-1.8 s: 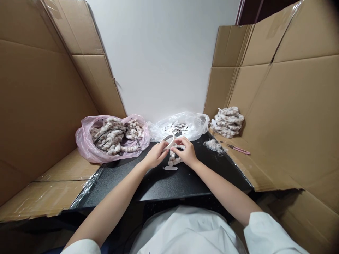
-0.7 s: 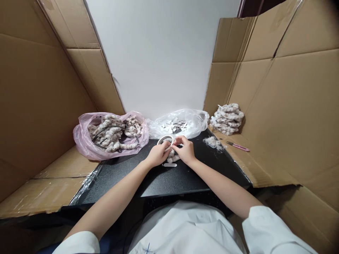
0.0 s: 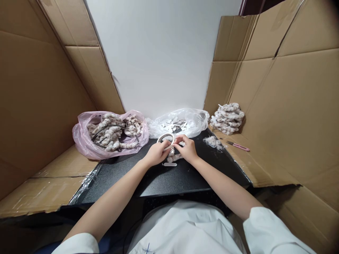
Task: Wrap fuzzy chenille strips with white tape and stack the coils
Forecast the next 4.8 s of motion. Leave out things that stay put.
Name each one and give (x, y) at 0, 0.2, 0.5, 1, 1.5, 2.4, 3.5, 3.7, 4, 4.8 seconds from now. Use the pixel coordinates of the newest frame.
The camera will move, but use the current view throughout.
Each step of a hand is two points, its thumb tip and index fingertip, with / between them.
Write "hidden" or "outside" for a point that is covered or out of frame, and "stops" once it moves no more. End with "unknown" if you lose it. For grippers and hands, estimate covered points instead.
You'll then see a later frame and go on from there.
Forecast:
white tape roll: (166, 141) (165, 141) (163, 139) (162, 140) (155, 140) (146, 137) (152, 138) (157, 138) (154, 139) (152, 145)
strip of white tape: hidden hidden hidden hidden (170, 145) (167, 142) (170, 144) (166, 143) (171, 146) (186, 152)
left hand: (170, 149)/(169, 148) (170, 149)/(169, 149) (168, 147)/(166, 148) (162, 147)/(163, 150) (161, 143)/(155, 147) (154, 136)/(152, 142) (151, 139)/(152, 141) (158, 141)/(157, 144) (161, 141)/(157, 147) (158, 148)/(153, 152)
right hand: (173, 144)/(175, 140) (174, 144)/(175, 144) (171, 147)/(174, 145) (170, 148)/(173, 144) (177, 145)/(179, 148) (181, 145)/(183, 148) (198, 128)/(199, 130) (169, 144)/(176, 144) (163, 142)/(167, 146) (186, 142)/(187, 143)

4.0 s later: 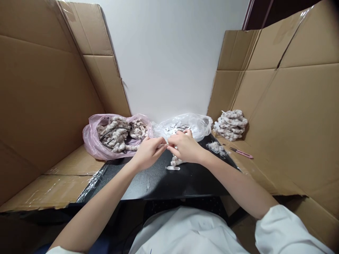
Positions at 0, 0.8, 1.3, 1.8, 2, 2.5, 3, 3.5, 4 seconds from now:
white tape roll: (161, 143) (157, 148) stops
fuzzy chenille coil with white tag: (177, 160) (177, 160) (177, 160) (188, 153) (189, 153) (187, 154) (186, 148) stops
strip of white tape: (176, 149) (191, 156) (192, 161) (187, 165) (185, 165) (186, 163) (193, 157) (195, 163) (186, 159)
left hand: (167, 145)/(163, 150) (162, 151)/(157, 155) (163, 155)/(162, 150) (178, 164)/(179, 166) (180, 163)/(178, 164) (179, 165)/(175, 162) (179, 153)/(172, 153) (180, 155)/(174, 156) (182, 152)/(175, 153)
right hand: (168, 146)/(172, 150) (190, 146)/(191, 147) (189, 150)/(188, 145) (190, 152)/(185, 144) (190, 152)/(185, 145) (191, 151)/(187, 143) (199, 144)/(193, 133) (186, 152)/(181, 138) (191, 146)/(186, 136)

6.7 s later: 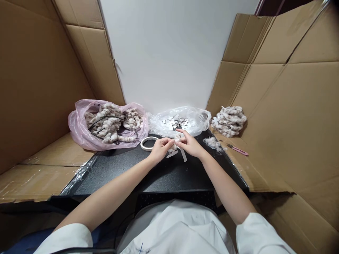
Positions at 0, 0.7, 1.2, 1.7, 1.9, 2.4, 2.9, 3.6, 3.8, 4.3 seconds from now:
fuzzy chenille coil with white tag: (176, 140) (182, 149) (184, 156) (183, 155) (182, 154) (179, 155) (179, 151) (176, 149) stops
strip of white tape: (183, 153) (181, 151) (178, 149) (179, 145) (179, 144) (177, 144) (175, 148) (180, 158) (179, 162) (180, 161)
left hand: (176, 141)/(174, 146) (180, 153)/(180, 156) (180, 162)/(182, 163) (178, 157)/(180, 159) (179, 155)/(179, 157) (178, 156)/(176, 158) (177, 154)/(177, 154) (175, 158)/(174, 163) stops
right hand: (176, 143)/(175, 130) (175, 143)/(176, 148) (178, 152)/(177, 143) (177, 149)/(180, 140) (178, 147)/(181, 140) (177, 151)/(182, 140) (175, 155)/(181, 144) (178, 158)/(184, 149) (179, 159)/(183, 151) (180, 159)/(181, 153)

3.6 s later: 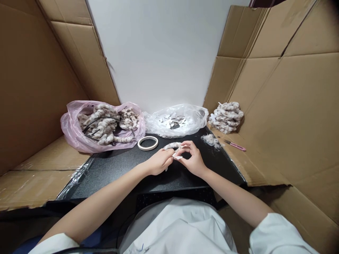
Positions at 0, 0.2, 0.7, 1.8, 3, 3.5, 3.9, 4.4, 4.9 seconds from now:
strip of white tape: (177, 157) (177, 160) (178, 160) hidden (177, 139) (176, 142) (176, 146) (177, 152) (174, 154)
left hand: (173, 157)/(172, 162) (175, 155)/(172, 161) (174, 155)/(173, 161) (175, 147)/(179, 142) (177, 149)/(175, 149) (178, 151)/(172, 150) (176, 148)/(173, 153) (173, 148)/(174, 152) (176, 151)/(176, 154)
right hand: (176, 157)/(181, 147) (176, 157)/(180, 149) (178, 157)/(179, 152) (178, 145)/(178, 139) (176, 145)/(179, 136) (175, 148)/(178, 138) (175, 148)/(178, 141) (178, 149)/(177, 144) (179, 151)/(175, 144)

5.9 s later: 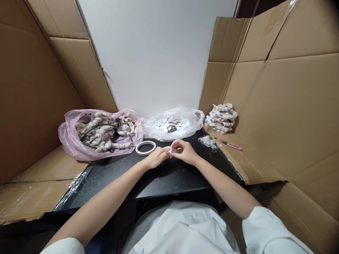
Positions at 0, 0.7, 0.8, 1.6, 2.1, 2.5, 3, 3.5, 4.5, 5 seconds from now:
fuzzy chenille coil with white tag: (170, 150) (173, 150) (173, 150) (173, 148) (174, 150) (170, 152) (169, 153) (176, 146) (172, 150) (176, 153)
left hand: (170, 152)/(167, 159) (171, 154)/(170, 152) (171, 153)/(169, 153) (169, 152)/(170, 148) (171, 150)/(168, 154) (171, 150)/(168, 155) (171, 149)/(167, 156) (172, 149)/(170, 153) (174, 151)/(171, 156) (173, 155)/(171, 156)
right hand: (171, 155)/(172, 148) (171, 156)/(173, 147) (172, 156)/(173, 148) (173, 150)/(174, 149) (172, 153)/(172, 150) (172, 151)/(170, 150) (172, 150)/(169, 149) (180, 144)/(176, 143) (175, 151)/(175, 154) (172, 153)/(176, 154)

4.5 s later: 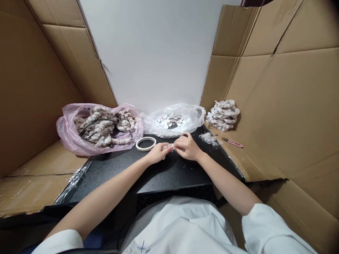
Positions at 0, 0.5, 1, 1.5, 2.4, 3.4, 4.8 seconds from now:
fuzzy chenille coil with white tag: (173, 146) (176, 150) (171, 145) (174, 150) (171, 150) (172, 151) (225, 107)
left hand: (174, 147)/(171, 152) (173, 151)/(172, 152) (168, 141)/(170, 145) (169, 142)/(164, 149) (169, 142)/(163, 150) (168, 140)/(163, 149) (168, 144)/(168, 146)
right hand: (176, 148)/(175, 150) (173, 149)/(177, 150) (176, 143)/(181, 149) (177, 137)/(178, 148) (177, 142)/(184, 149) (176, 137)/(180, 152) (226, 110)/(224, 109)

